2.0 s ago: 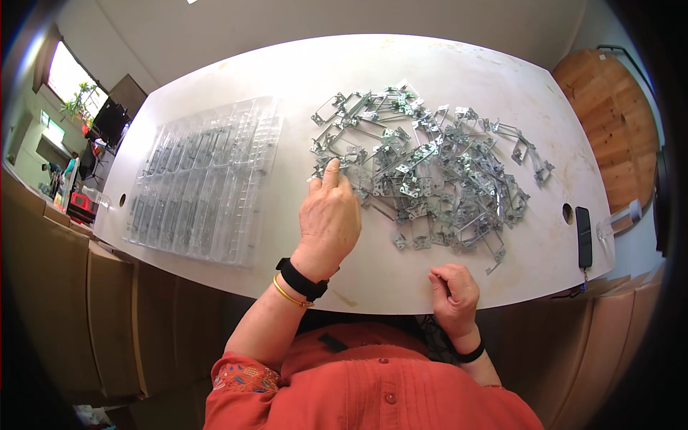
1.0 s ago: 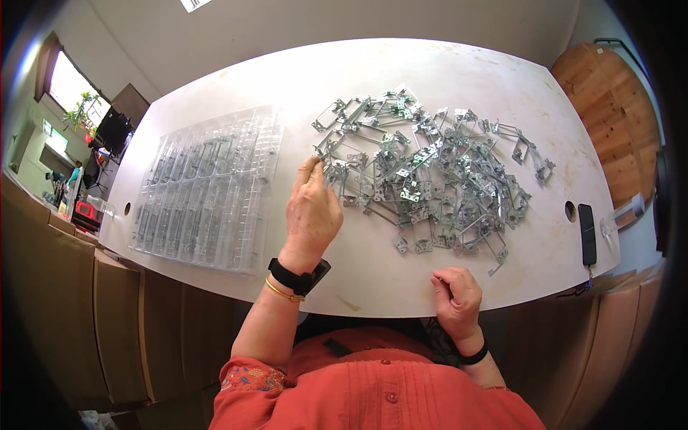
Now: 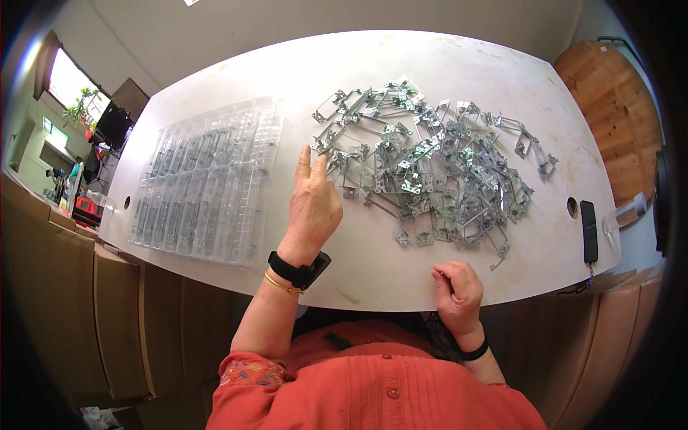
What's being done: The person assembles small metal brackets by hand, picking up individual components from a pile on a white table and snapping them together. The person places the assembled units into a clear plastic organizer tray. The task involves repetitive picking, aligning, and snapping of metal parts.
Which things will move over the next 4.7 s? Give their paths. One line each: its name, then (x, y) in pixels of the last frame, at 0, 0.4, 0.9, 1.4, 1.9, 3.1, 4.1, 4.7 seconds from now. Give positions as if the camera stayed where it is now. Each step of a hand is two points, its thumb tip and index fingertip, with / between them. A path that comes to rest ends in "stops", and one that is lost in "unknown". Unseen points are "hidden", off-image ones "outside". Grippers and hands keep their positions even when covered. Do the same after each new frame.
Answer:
metal wire bracket with end plates: (337, 181) (337, 181) (337, 181) (337, 182) (366, 232) (361, 266) stops
left hand: (321, 181)/(319, 153) (322, 191)/(316, 169) (319, 194)/(313, 189) (323, 188)/(323, 188) (348, 236)/(353, 236) (342, 259)/(348, 262) (351, 251)/(353, 249) (350, 256)/(359, 247)
right hand: (435, 275)/(439, 269) (437, 273)/(440, 267) (437, 273)/(440, 267) (438, 272)/(440, 267) (438, 272)/(441, 267) (406, 268)/(409, 259) (416, 259)/(416, 252) (422, 256)/(421, 242)

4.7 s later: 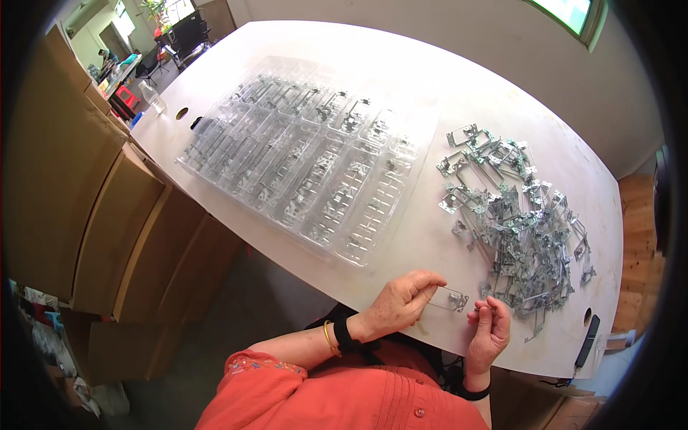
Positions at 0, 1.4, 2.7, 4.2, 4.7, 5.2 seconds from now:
small dark metal pin: (475, 307) (469, 308) (464, 307) (464, 311) stops
left hand: (434, 287)/(444, 282) (426, 318)/(434, 292) (424, 319)/(431, 293) (425, 314)/(430, 289) stops
right hand: (484, 310)/(488, 297) (471, 312)/(478, 304) (466, 309)/(471, 306) (465, 314)/(470, 310) stops

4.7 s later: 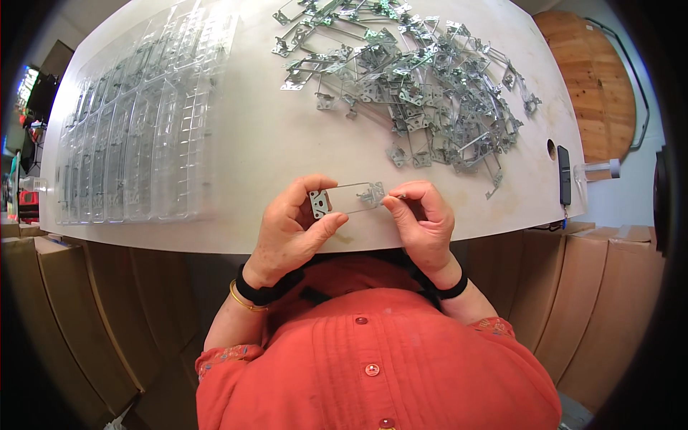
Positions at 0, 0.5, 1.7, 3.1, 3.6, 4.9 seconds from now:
metal wire bracket with end plates: (347, 199) (348, 199) (346, 199) (343, 185) (348, 174) (352, 172)
small dark metal pin: (383, 199) (383, 198) (380, 201) (371, 207) (366, 218) (396, 197)
left hand: (339, 219)/(330, 185) (338, 218)/(330, 187) (336, 217)/(329, 185) (319, 179)/(308, 163) (357, 179)/(331, 177) (364, 182)/(348, 182)
right hand: (388, 200)/(393, 195) (386, 200)/(391, 195) (384, 201)/(392, 198) (375, 211)/(384, 204) (368, 221)/(377, 213) (395, 200)/(405, 192)

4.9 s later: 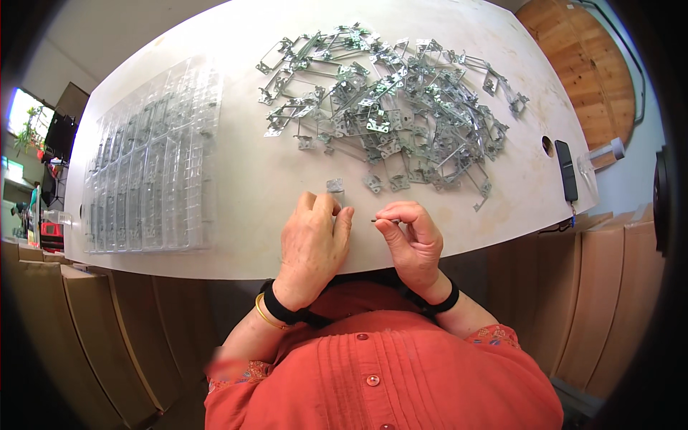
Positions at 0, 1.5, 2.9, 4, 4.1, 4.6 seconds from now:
metal wire bracket with end plates: (335, 202) (347, 231) (348, 232) (345, 236) stops
left hand: (347, 210)/(333, 211) (346, 244)/(346, 217) (349, 245)/(346, 218) (344, 247)/(342, 223) stops
right hand: (375, 223)/(383, 215) (376, 209)/(377, 199) (370, 213)/(374, 205) (362, 214)/(368, 210) (361, 213)/(367, 210) (357, 212)/(362, 206)

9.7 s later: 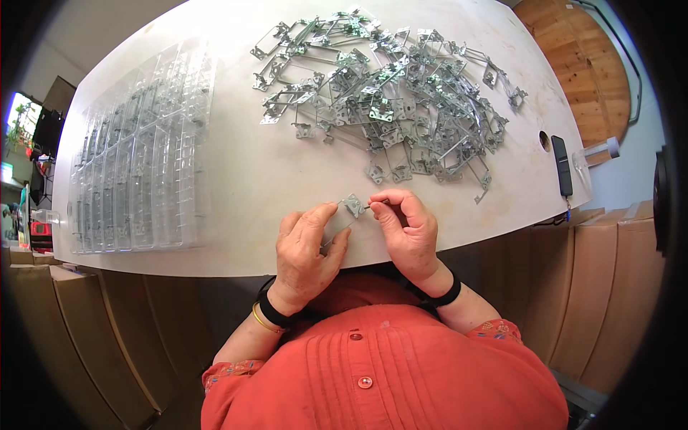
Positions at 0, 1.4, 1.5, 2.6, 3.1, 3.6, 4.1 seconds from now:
metal wire bracket with end plates: (339, 223) (331, 223) (332, 223) (346, 210) (324, 207) (300, 196) (297, 199)
left hand: (339, 231)/(336, 205) (331, 233)/(328, 207) (331, 233)/(328, 207) (349, 217)/(339, 198) (322, 212)/(318, 195) (292, 200)/(289, 181) (296, 203)/(290, 183)
right hand: (373, 206)/(376, 198) (356, 208)/(364, 205) (356, 207)/(364, 204) (370, 193)/(375, 191) (350, 193)/(355, 189) (319, 189)/(329, 186) (315, 193)/(327, 188)

